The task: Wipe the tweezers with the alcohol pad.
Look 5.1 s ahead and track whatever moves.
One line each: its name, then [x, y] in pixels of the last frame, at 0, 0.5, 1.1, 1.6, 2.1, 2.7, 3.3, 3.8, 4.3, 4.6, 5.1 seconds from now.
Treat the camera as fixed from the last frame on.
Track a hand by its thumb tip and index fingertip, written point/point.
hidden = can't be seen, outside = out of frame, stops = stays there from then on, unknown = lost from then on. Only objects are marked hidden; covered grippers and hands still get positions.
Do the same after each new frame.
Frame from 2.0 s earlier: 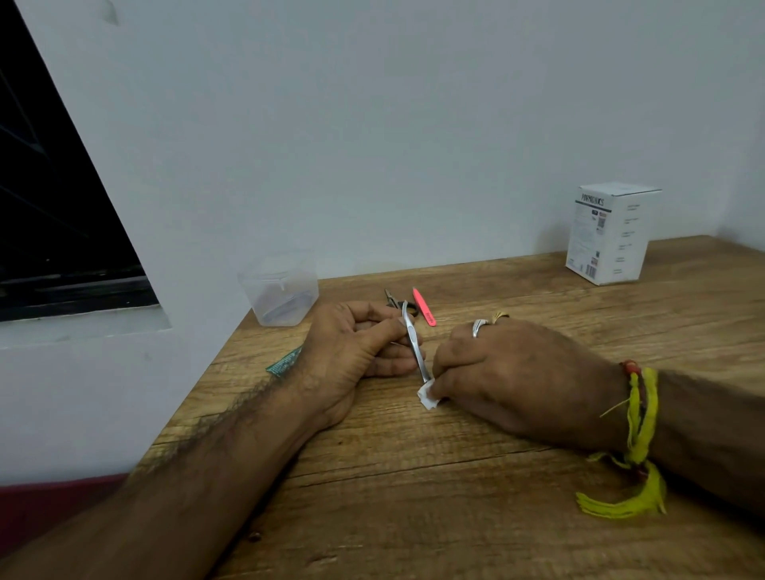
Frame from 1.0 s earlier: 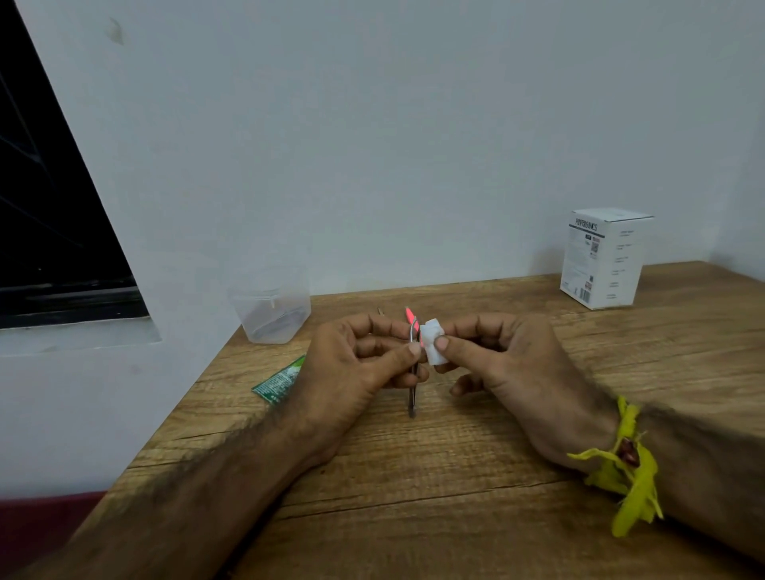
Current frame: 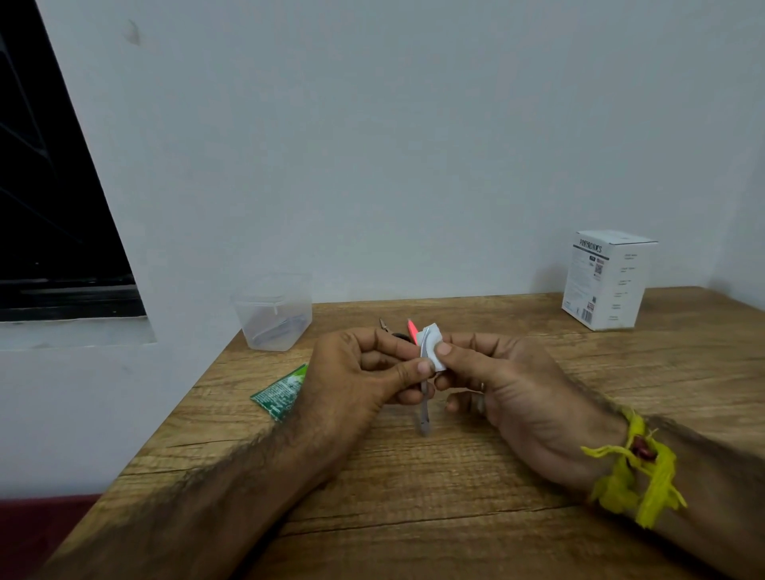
silver curved tweezers: [424, 384] [437, 381] [437, 371] [434, 372] [423, 369] [429, 385] [421, 384] [398, 404] [409, 399] stops
white alcohol pad: [432, 347] [437, 342] [444, 348] [442, 352] [429, 358] [426, 360] [419, 369] [395, 390] [404, 392] [406, 409] [407, 401]
left hand: [432, 371]/[421, 359] [446, 377]/[425, 340] [443, 388]/[425, 356] [439, 383]/[429, 345] [437, 378]/[421, 341] [440, 389]/[428, 370] [416, 337]/[422, 327] [404, 348]/[404, 346] stops
right hand: [434, 349]/[420, 352] [440, 345]/[428, 347] [447, 348]/[443, 348] [446, 353]/[436, 354] [435, 359]/[426, 359] [433, 365]/[422, 368] [424, 376]/[419, 378] [402, 395]/[398, 400] [414, 405]/[413, 387] [416, 419]/[420, 378] [416, 410]/[406, 386]

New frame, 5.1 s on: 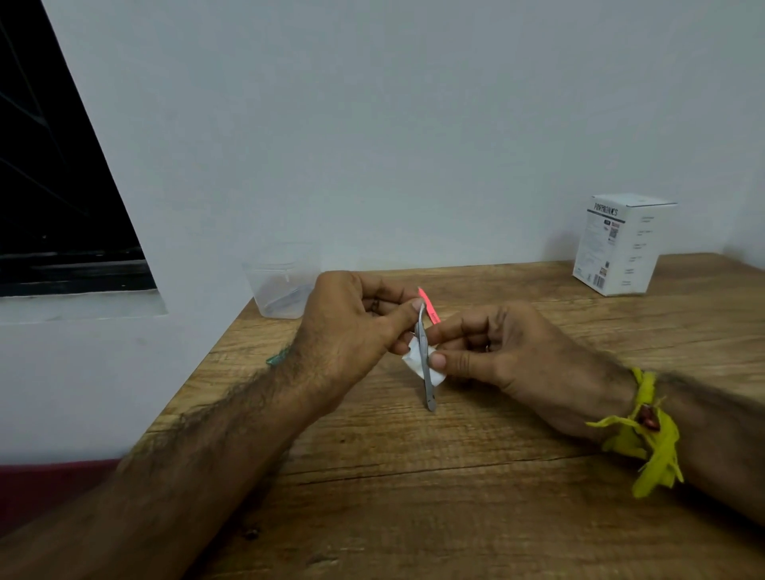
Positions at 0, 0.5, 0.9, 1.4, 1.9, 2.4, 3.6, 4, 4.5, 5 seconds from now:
silver curved tweezers: [424, 356] [428, 357] [430, 346] [424, 345] [420, 347] [427, 346] [433, 355] [437, 349] [446, 343] [447, 340]
white alcohol pad: [422, 361] [425, 358] [430, 344] [440, 345] [455, 322] [459, 320] [444, 311] [447, 307] [453, 307] [455, 309]
left hand: [418, 305]/[418, 304] [422, 302]/[422, 299] [425, 290]/[427, 291] [430, 317]/[426, 316] [422, 322]/[419, 319] [429, 324]/[428, 321] [432, 329]/[440, 319] [437, 326]/[441, 314] [431, 347]/[443, 330] [434, 345]/[446, 325]
right hand: [431, 369]/[420, 347] [433, 363]/[425, 355] [427, 339]/[431, 348] [438, 336]/[436, 338] [456, 324]/[453, 316] [455, 328]/[462, 304] [448, 314]/[430, 325] [456, 314]/[439, 321] [463, 313]/[445, 319] [462, 311]/[452, 319]

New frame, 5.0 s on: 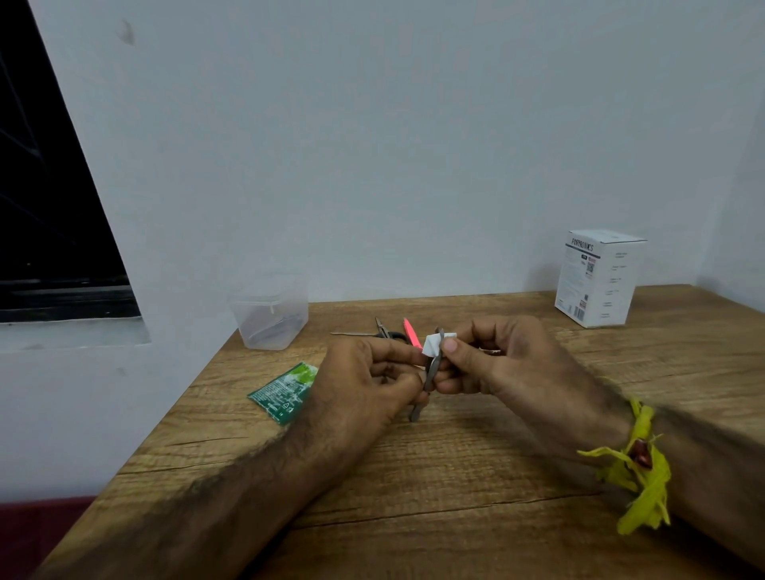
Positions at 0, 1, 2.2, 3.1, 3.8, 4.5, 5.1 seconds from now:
silver curved tweezers: [429, 375] [425, 371] [417, 391] [409, 375] [408, 370] [420, 380] [412, 376]
white alcohol pad: [436, 344] [431, 364] [425, 379] [413, 389] [413, 385] [419, 354] [408, 362]
left hand: [416, 381]/[428, 360] [421, 373]/[424, 353] [431, 355]/[418, 350] [408, 333]/[406, 342] [409, 333]/[407, 342] [413, 341]/[411, 349] [404, 339]/[399, 348]
right hand: [443, 347]/[434, 354] [438, 365]/[431, 377] [423, 378]/[413, 381] [412, 392]/[419, 407] [415, 382]/[416, 398] [432, 362]/[424, 352] [426, 378]/[411, 371]

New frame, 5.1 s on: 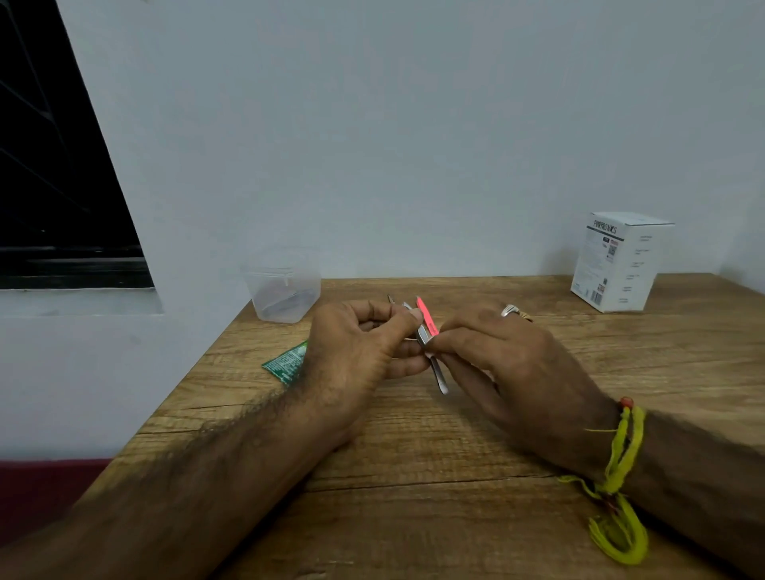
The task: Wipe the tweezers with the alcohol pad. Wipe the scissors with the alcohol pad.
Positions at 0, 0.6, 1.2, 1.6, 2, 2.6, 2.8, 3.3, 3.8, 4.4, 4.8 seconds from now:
silver curved tweezers: [428, 350] [412, 340] [370, 310] [319, 269] [286, 239] hidden hidden hidden hidden hidden hidden
white alcohol pad: [424, 337] [424, 367] [437, 322] hidden hidden hidden hidden hidden [474, 269] [453, 258] [450, 276]
small black-handled scissors: hidden [401, 317] [401, 317] [401, 317] [401, 317] [401, 317] [401, 317] [401, 317] [400, 318] [392, 302] [410, 315]
left hand: [420, 313]/[416, 322] [400, 302]/[398, 312] [353, 281]/[356, 290] [323, 285]/[316, 264] [281, 248]/[274, 227] [288, 255]/[272, 238] [330, 234]/[320, 221] [412, 307]/[392, 307] [413, 319]/[363, 301] [402, 309]/[391, 315] [420, 335]/[399, 329]
right hand: [442, 353]/[427, 346] [438, 371]/[425, 367] [447, 327]/[437, 320] [394, 267]/[388, 268] [387, 276]/[383, 275] [420, 258]/[415, 259] [460, 251]/[456, 249] [485, 252]/[479, 250] [459, 257]/[454, 259] [445, 267]/[448, 263] [442, 278]/[444, 274]

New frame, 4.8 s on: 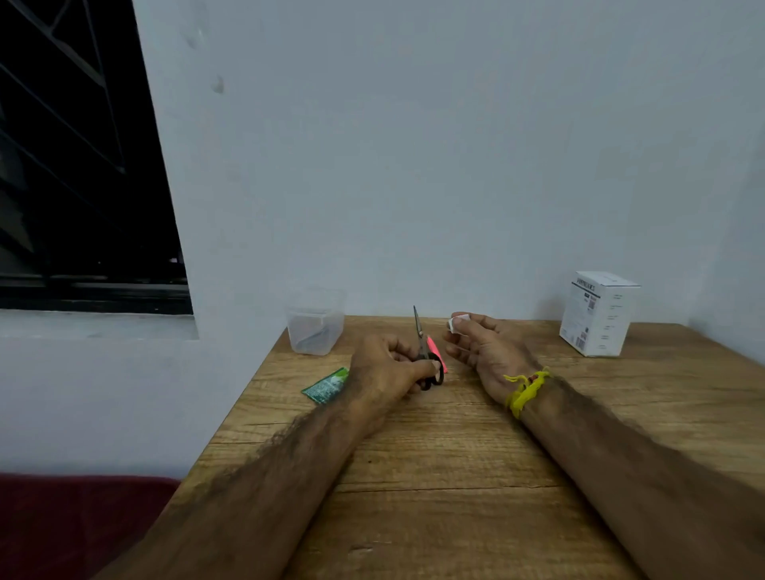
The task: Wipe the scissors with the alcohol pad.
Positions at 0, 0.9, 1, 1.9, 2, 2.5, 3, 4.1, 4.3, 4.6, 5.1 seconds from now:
white alcohol pad: [458, 322] [469, 346] [462, 350] [470, 330] [462, 333] [447, 339] [442, 339] [444, 343] [445, 345] [445, 345] [445, 352]
small black-handled scissors: [424, 353] [431, 355] [430, 354] [455, 360] [453, 358] [453, 359] [448, 358] stops
left hand: [434, 371]/[416, 365] [452, 367]/[432, 364] [451, 367]/[432, 361] [463, 369]/[463, 364] [462, 368]/[461, 361] [466, 373]/[465, 355] [465, 372]/[462, 355] [466, 374]/[461, 357] [465, 375]/[459, 357] [463, 375]/[458, 354] [464, 373]/[457, 351]
right hand: [451, 323]/[453, 320] [458, 348]/[463, 347] [453, 353]/[457, 353] [475, 332]/[470, 324] [469, 333]/[467, 329] [462, 338]/[454, 334] [458, 344]/[450, 340] [457, 353]/[448, 342] [459, 355]/[450, 344] [458, 358]/[451, 346] [457, 369]/[450, 355]

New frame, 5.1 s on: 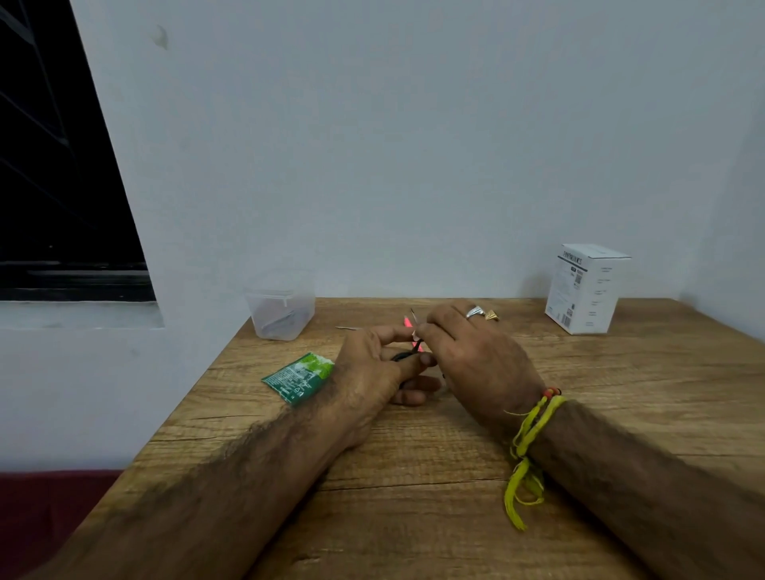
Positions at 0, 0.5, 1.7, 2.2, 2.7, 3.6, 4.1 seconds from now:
white alcohol pad: [416, 334] [417, 339] [427, 349] [428, 355] [433, 358] [433, 373] hidden
left hand: [437, 356]/[430, 332] [432, 356]/[427, 335] [419, 347]/[425, 335] [417, 348]/[424, 334] [418, 346]/[423, 333] [408, 344]/[412, 336] [406, 345]/[409, 336]
right hand: [428, 352]/[423, 337] [435, 354]/[423, 338] [447, 357]/[434, 348] [453, 361]/[435, 353] [456, 362]/[440, 361] [449, 377]/[440, 380] [455, 379]/[444, 380]

